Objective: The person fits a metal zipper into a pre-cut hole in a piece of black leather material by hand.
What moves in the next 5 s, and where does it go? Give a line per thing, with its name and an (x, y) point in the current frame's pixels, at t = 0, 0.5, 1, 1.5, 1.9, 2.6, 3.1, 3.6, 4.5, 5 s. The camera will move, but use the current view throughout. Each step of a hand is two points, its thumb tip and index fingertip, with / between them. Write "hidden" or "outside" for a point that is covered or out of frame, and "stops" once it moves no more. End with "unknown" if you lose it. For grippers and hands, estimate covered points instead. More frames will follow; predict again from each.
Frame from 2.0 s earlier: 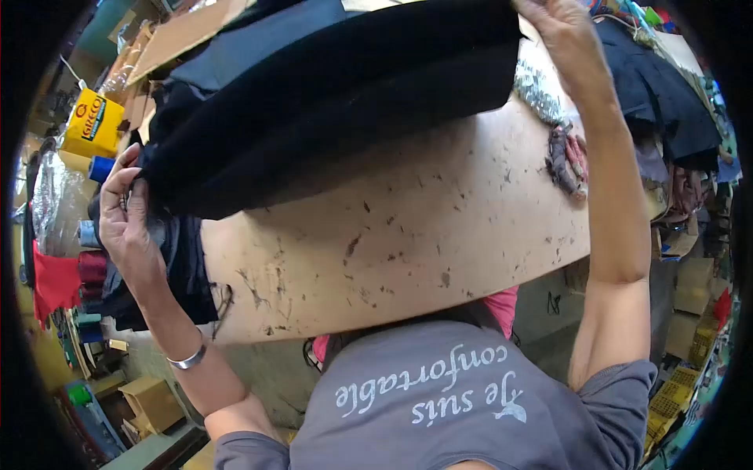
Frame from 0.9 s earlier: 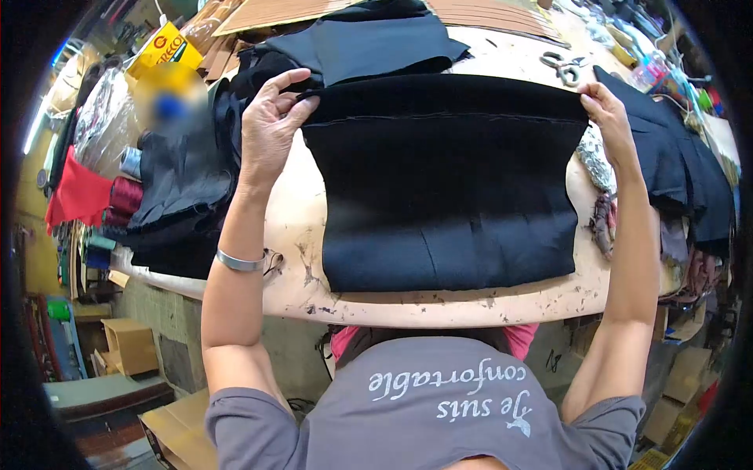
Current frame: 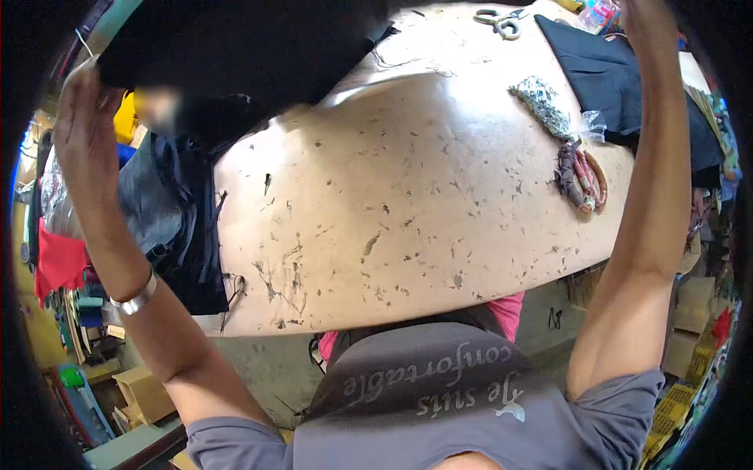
black fabric panel with silver octagon patch: (241, 53) (379, 191) (381, 200) (378, 201) (383, 203) (374, 203) (367, 204) (373, 181) (357, 78) (360, 140)
left hand: (105, 85)/(109, 66) (272, 281)/(272, 277) (281, 292)/(282, 287) (389, 308)/(388, 254) (387, 306)/(394, 256) (370, 316)/(360, 264) (286, 298)/(286, 282) (367, 292)/(387, 276) (317, 126)/(294, 78) (381, 226)/(364, 187)

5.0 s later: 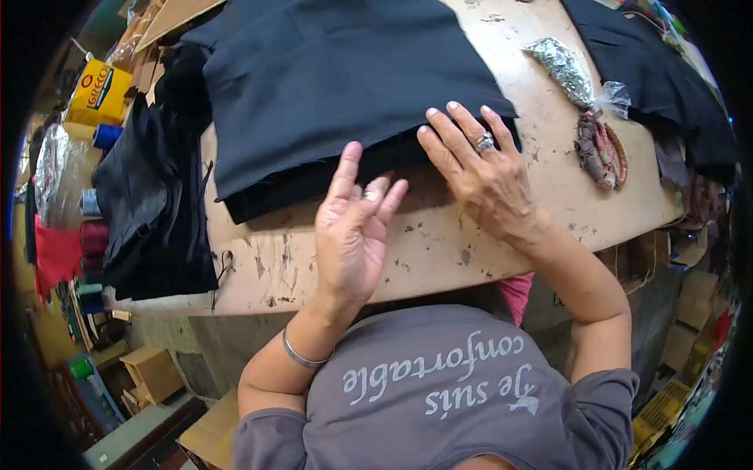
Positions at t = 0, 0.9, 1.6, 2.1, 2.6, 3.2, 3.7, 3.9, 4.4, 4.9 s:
black fabric panel with silver octagon patch: (353, 94) (355, 143) (367, 143) (357, 141) (369, 134) (376, 121) (322, 171) (331, 190) (199, 205) (119, 203)
left hand: (377, 193)/(359, 148) (335, 263)/(336, 222) (353, 273)/(347, 222) (334, 282)/(310, 231) (326, 269)/(323, 230) (287, 242)/(295, 223) (236, 247)/(226, 220) (283, 255)/(257, 220) (178, 208)/(114, 159) (112, 260)/(96, 260)
right hand: (453, 168)/(439, 136) (391, 264)/(389, 205) (503, 223)/(526, 167) (502, 223)/(517, 171) (449, 248)/(453, 189) (537, 185)/(530, 167) (476, 293)/(474, 286) (460, 333)/(456, 326) (420, 357)/(401, 336) (412, 279)/(395, 267)

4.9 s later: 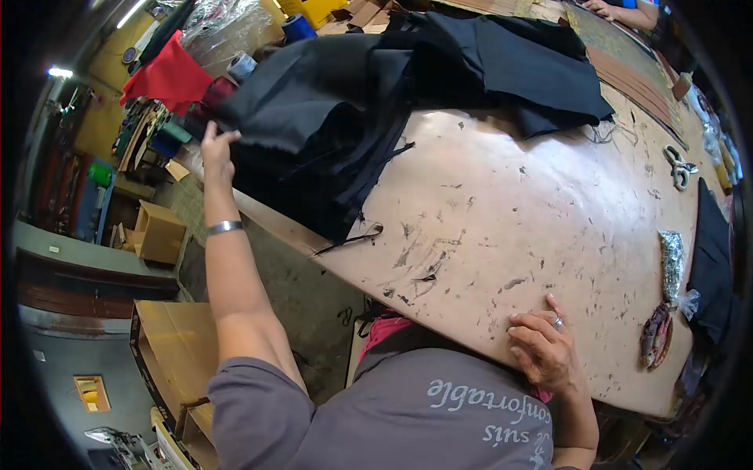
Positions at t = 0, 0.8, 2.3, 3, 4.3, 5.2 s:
black fabric panel with silver octagon patch: (312, 100) (329, 6) (357, 95) stops
black fabric panel with silver octagon patch: (518, 70) (518, 70) (518, 70) (592, 73) (587, 243) (594, 111)
left hand: (237, 132)/(217, 119) outside (290, 142)/(282, 126) outside (542, 227)/(556, 208) unknown
right hand: (515, 349)/(515, 334) (517, 343)/(518, 331) (520, 342)/(520, 332) (546, 337)/(552, 319) (646, 309)/(663, 279) (656, 207)/(662, 186)

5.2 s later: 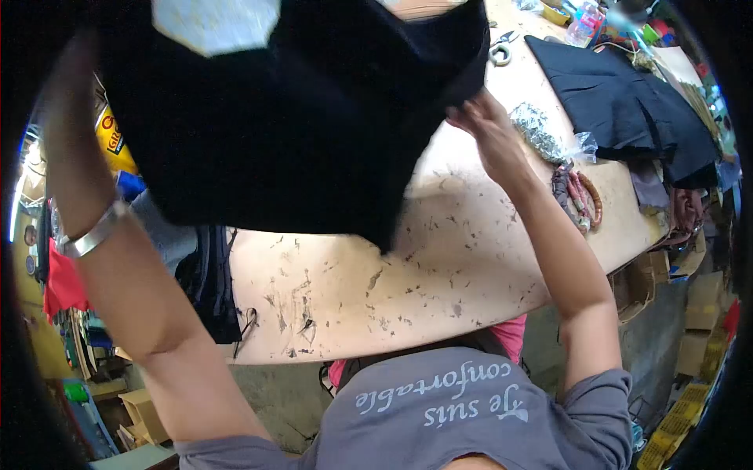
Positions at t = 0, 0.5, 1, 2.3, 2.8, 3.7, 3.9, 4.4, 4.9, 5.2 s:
black fabric panel with silver octagon patch: (288, 112) (422, 196) (388, 208) (377, 241) (376, 225) (387, 289) (399, 254) (398, 229) (417, 235) (400, 214)
left hand: (146, 25)/(135, 1) (386, 231)/(412, 199) (358, 336)/(381, 308) (333, 392)/(354, 317) (271, 398)/(265, 278) (289, 412)/(314, 399) (278, 266)/(289, 249) (352, 185)/(329, 167) (339, 277)/(360, 236) (291, 257)/(302, 217)
right hand: (447, 111)/(449, 86) (493, 197)/(500, 159) (500, 261)/(492, 256) (500, 264)/(495, 258) (509, 283)/(495, 250) (546, 299)/(523, 313) (514, 223)/(508, 213) (450, 146)/(465, 126) (487, 131)/(496, 122) (476, 141)/(475, 128)

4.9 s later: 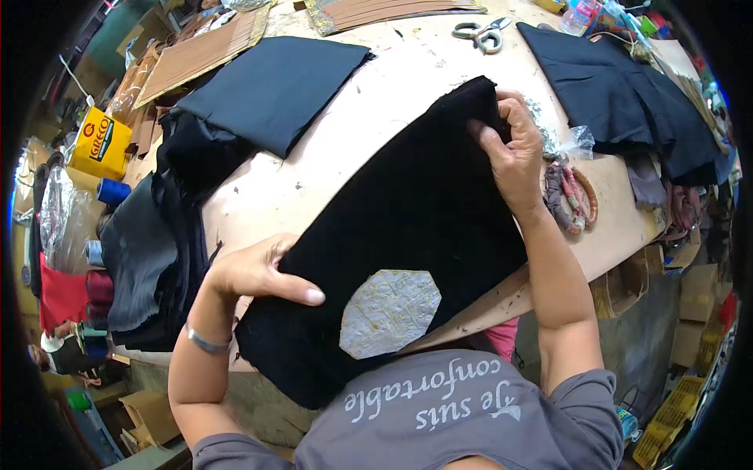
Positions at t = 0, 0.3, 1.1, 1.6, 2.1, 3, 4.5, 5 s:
black fabric panel with silver octagon patch: (394, 247) (372, 228) (357, 234) (366, 255) (371, 245) (362, 255) (371, 244) (369, 235)
left hand: (312, 293)/(335, 246) (260, 277)/(264, 238) (308, 206)/(298, 192) (293, 246)/(286, 222) (343, 190)/(350, 169) (405, 190)/(415, 167) (366, 171)/(357, 166) (363, 164)/(357, 157)
right hand: (474, 128)/(484, 118) (461, 140)/(460, 125) (432, 157)/(432, 134) (421, 175)/(422, 157) (540, 112)/(537, 110) (532, 116)/(534, 115) (409, 146)/(408, 129) (410, 145)/(409, 132)

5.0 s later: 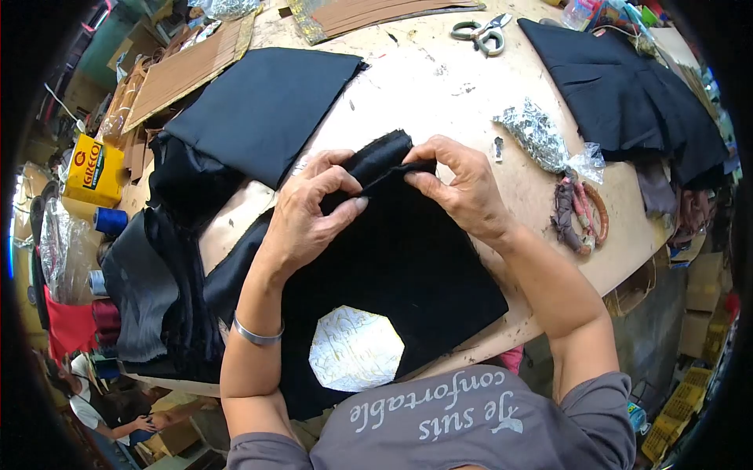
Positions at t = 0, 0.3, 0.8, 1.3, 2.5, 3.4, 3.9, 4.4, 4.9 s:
black fabric panel with silver octagon patch: (371, 282) (373, 285) (380, 280) (384, 281) (340, 291) (342, 283) (342, 283) (341, 280) (340, 276)
left hand: (360, 204)/(353, 195) (350, 192)/(345, 184) (347, 194)/(346, 193) (352, 196)/(348, 198) (271, 268)/(249, 249) (221, 279)/(219, 276) (225, 275)/(219, 271) (215, 262)/(210, 257) (210, 254)/(205, 250)
right hand: (411, 179)/(410, 165) (410, 186)/(404, 177) (418, 162)/(407, 156) (418, 163)/(417, 161) (444, 140)/(439, 122) (462, 127)/(458, 112) (463, 128)/(460, 112) (467, 126)/(462, 111) (469, 125)/(466, 109)

